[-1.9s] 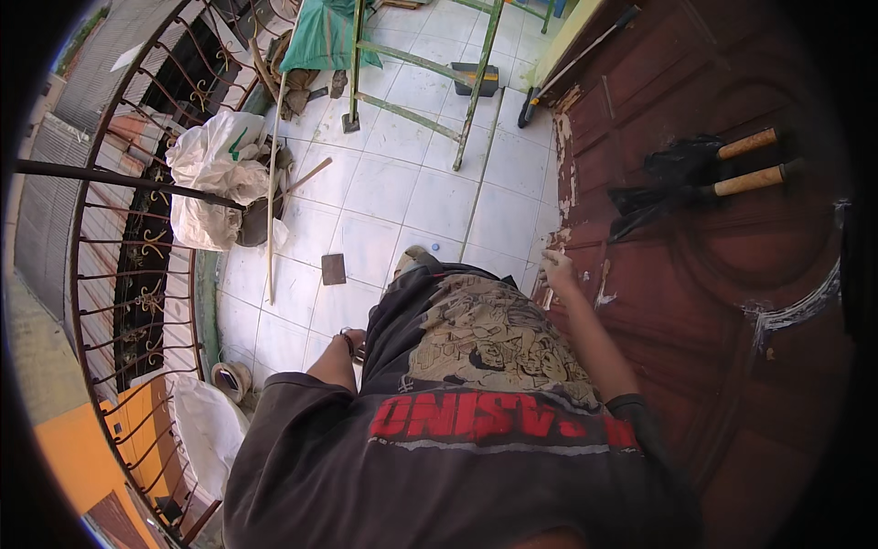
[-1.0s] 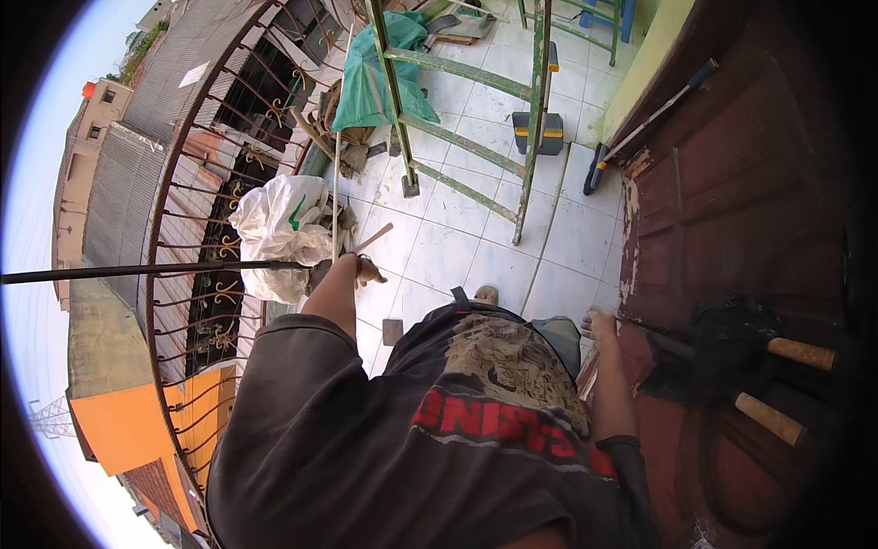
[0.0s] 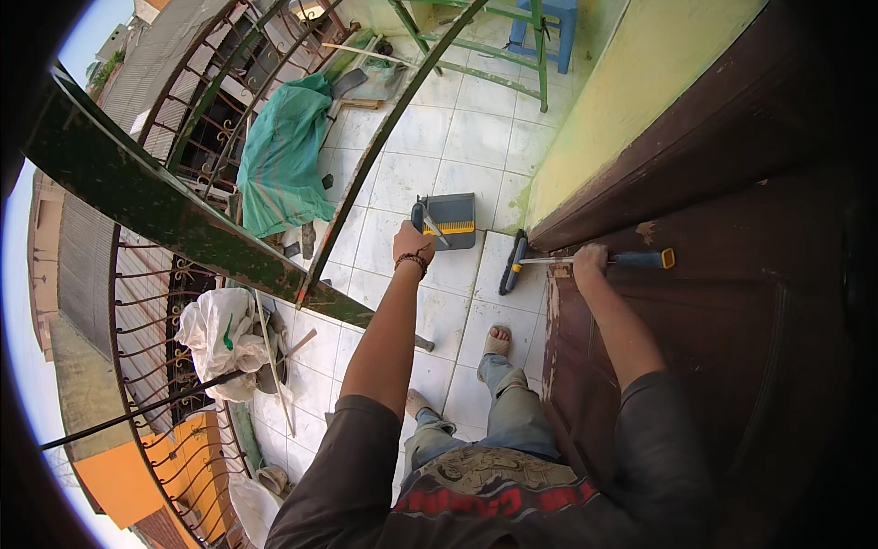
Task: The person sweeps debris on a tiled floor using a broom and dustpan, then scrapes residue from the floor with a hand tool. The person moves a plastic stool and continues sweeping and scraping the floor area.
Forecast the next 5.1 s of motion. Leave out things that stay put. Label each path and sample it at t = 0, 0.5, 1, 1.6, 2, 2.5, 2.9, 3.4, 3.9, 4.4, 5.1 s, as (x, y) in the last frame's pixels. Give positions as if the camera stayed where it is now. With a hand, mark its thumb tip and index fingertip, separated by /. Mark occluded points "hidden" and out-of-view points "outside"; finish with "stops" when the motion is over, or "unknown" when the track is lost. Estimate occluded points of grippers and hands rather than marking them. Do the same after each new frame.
long-handled broom: (560, 261) (528, 346) (480, 436) (368, 392) (298, 348) (252, 268) (243, 238) (249, 198) (255, 126) (338, 131) (390, 100)
gray and yellow dustpan: (449, 222) (450, 287) (449, 371) (281, 370) (236, 340) (254, 307) (233, 281) (249, 222) (284, 167) (323, 107) (363, 107)
left hand: (429, 240)/(423, 238) (399, 427)/(400, 419) (299, 511)/(300, 502) (213, 485)/(212, 479) (182, 405)/(182, 398) (151, 341)/(155, 331) (146, 304)/(152, 296) (151, 241)/(157, 232) (176, 171)/(184, 163) (241, 119)/(249, 115) (309, 87)/(321, 86)
right hand: (582, 258)/(587, 257) (532, 396)/(541, 398) (503, 489)/(511, 492) (415, 465)/(427, 462) (311, 393)/(320, 387) (242, 339)/(250, 345) (226, 300)/(230, 307) (224, 256)/(227, 264) (225, 186)/(229, 194) (322, 142)/(318, 144) (389, 96)/(390, 95)

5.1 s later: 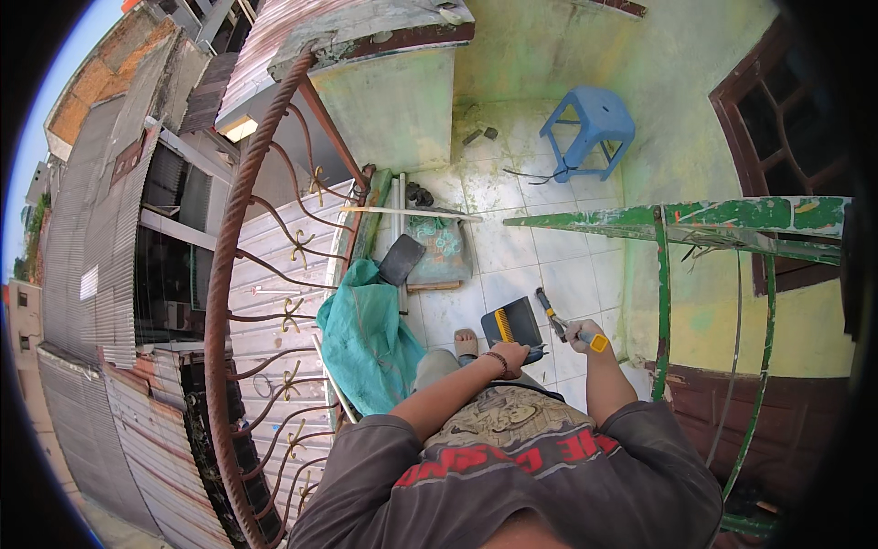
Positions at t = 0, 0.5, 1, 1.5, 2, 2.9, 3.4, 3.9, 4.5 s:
long-handled broom: (558, 321) (565, 307) (568, 297) (566, 325) (536, 321) (545, 333) (544, 326) (557, 325) (557, 325)
gray and yellow dustpan: (512, 327) (507, 316) (521, 299) (520, 301) (521, 303) (520, 303) (517, 304) stops
left hand: (515, 366)/(520, 355) (526, 350)/(536, 345) (510, 301)/(523, 290) (517, 307)/(528, 294) (515, 305)/(527, 289) (514, 307)/(523, 297) (517, 309)/(528, 295) (481, 303)/(479, 275) (397, 285)/(387, 279)
right hand: (568, 324)/(568, 324) (595, 290)/(593, 292) (586, 274)/(584, 278) (592, 303)/(584, 309) (547, 294)/(546, 310) (555, 314)/(556, 325) (540, 293)/(536, 307) (528, 287)/(552, 295) (443, 284)/(448, 291)

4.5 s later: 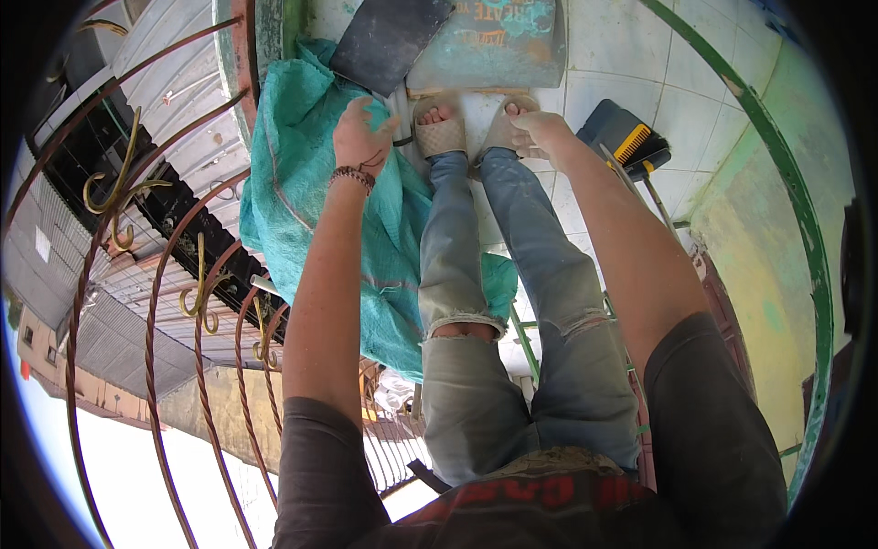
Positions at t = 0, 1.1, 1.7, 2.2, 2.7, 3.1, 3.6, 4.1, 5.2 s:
dark sandpaper sheet: (388, 38) (343, 196) (529, 231) (537, 205) (498, 183) (485, 129) (509, 61) hidden hidden
paint-stained gray plastic bag with cardboard pack: (494, 41) (472, 96) (471, 91) (470, 88) (478, 72) (475, 63) (485, 41) (479, 34) (487, 112)
left hand: (397, 120)/(367, 100) (324, 237)/(320, 225) (492, 238)/(491, 224) (501, 208)/(496, 201) (485, 170)/(461, 171) (466, 166)/(460, 159) (442, 99)/(443, 103) (401, 66)/(425, 78) (436, 192)/(408, 223)
right hand: (511, 115)/(515, 120) (483, 76)/(486, 87) (481, 76)/(489, 95) (478, 91)/(482, 106) (490, 114)/(490, 126) (483, 58)/(481, 72) outside (566, 16)/(564, 22) (580, 94)/(578, 102)

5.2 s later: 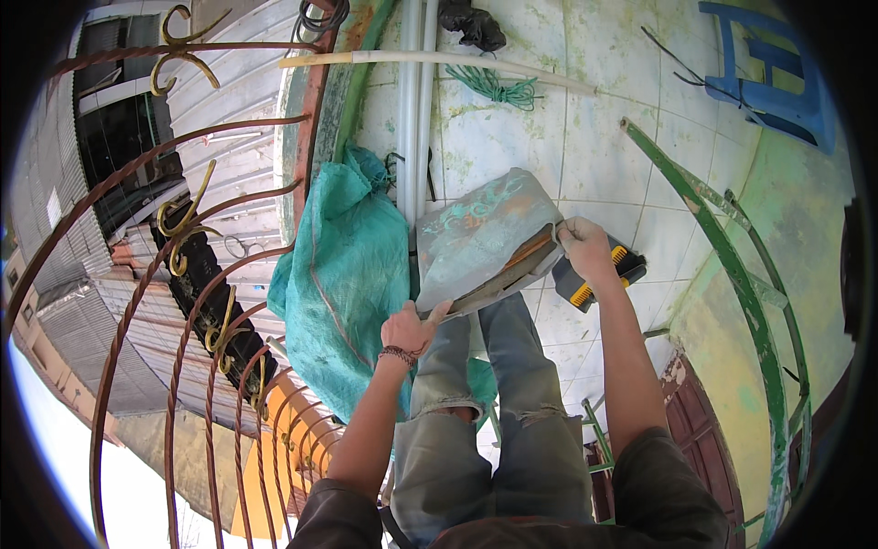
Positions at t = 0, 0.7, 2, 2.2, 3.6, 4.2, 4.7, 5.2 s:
paint-stained gray plastic bag with cardboard pack: (487, 240) (515, 314) hidden hidden hidden hidden hidden hidden
thin white pipe with yellowed end: (442, 58) (442, 58) (442, 58) (442, 58) (442, 58) (442, 58) (442, 58) (485, 104)
bundle of green rope: (494, 86) (494, 86) (494, 86) (494, 86) (494, 86) (494, 86) (494, 86) (504, 125)
left hand: (440, 299)/(413, 320) (566, 442)/(559, 428) unknown
right hand: (562, 227)/(560, 233) (590, 318)/(569, 314) unknown

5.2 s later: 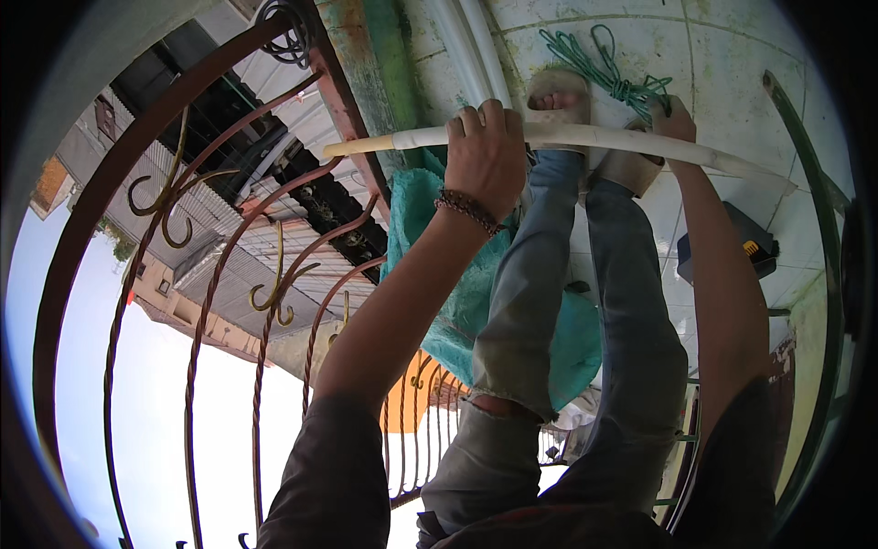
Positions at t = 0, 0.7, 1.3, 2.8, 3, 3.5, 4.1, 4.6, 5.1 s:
long-handled broom: (766, 261) (766, 261) (766, 261) (766, 261) (766, 261) (766, 261) (766, 261) (766, 261) (705, 388)
thin white pipe with yellowed end: (556, 135) (462, 137) (428, 149) (436, 113) (436, 113) (436, 113) (436, 113) (436, 113) hidden
bundle of green rope: (610, 75) (576, 81) (384, 119) (384, 119) (384, 119) (384, 119) hidden hidden hidden
crumpled black plastic bag: outside outside outside (390, 161) (425, 153) (433, 146) hidden hidden hidden
left hand: (507, 141)/(501, 124) (477, 192)/(460, 189) (482, 197)/(465, 207) (436, 200)/(418, 177) (456, 177)/(441, 145) (436, 257)/(429, 235) (499, 193)/(473, 142) (369, 114)/(358, 84) outside/(635, 530)
right hand: (650, 99)/(656, 100) (664, 122)/(647, 119) (546, 23)/outside (544, 147)/(546, 141) (614, 172)/(615, 168) (745, 282)/(746, 269) (743, 349)/(742, 321) outside/(666, 535) (643, 538)/(644, 530)

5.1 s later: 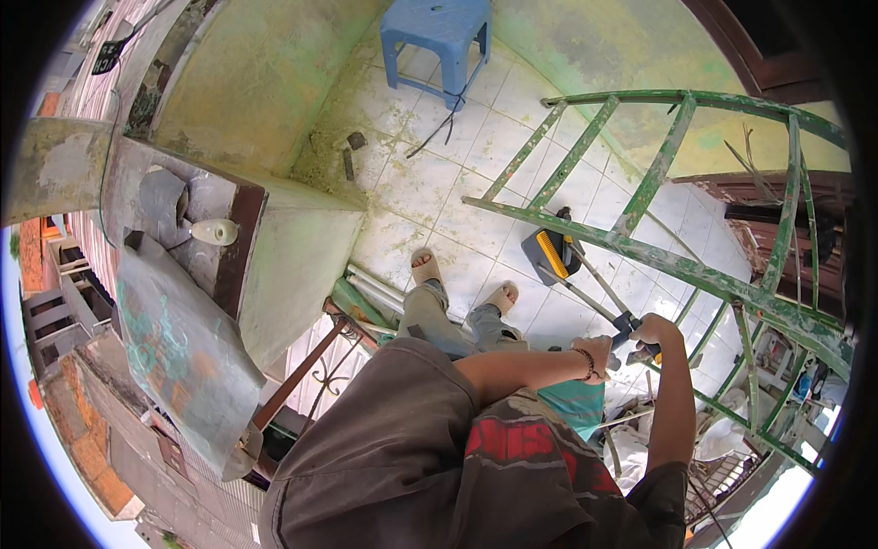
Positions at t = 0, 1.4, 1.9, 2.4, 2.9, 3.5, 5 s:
long-handled broom: (604, 285) (610, 372) (497, 315) (461, 187) (432, 142) (412, 142) (371, 219)
left hand: (603, 377)/(602, 344) (584, 303)/(554, 291) (386, 295)/(380, 298) (405, 179)/(414, 199) (380, 103)/(388, 113) (230, 66)/(217, 74) (169, 119)/(164, 122)
right hand: (634, 340)/(638, 340) (630, 447)/(633, 444) (582, 441)/(581, 429) (516, 326)/(505, 291) (489, 131)/(477, 124) (392, 106)/(396, 110) (357, 219)/(355, 221)

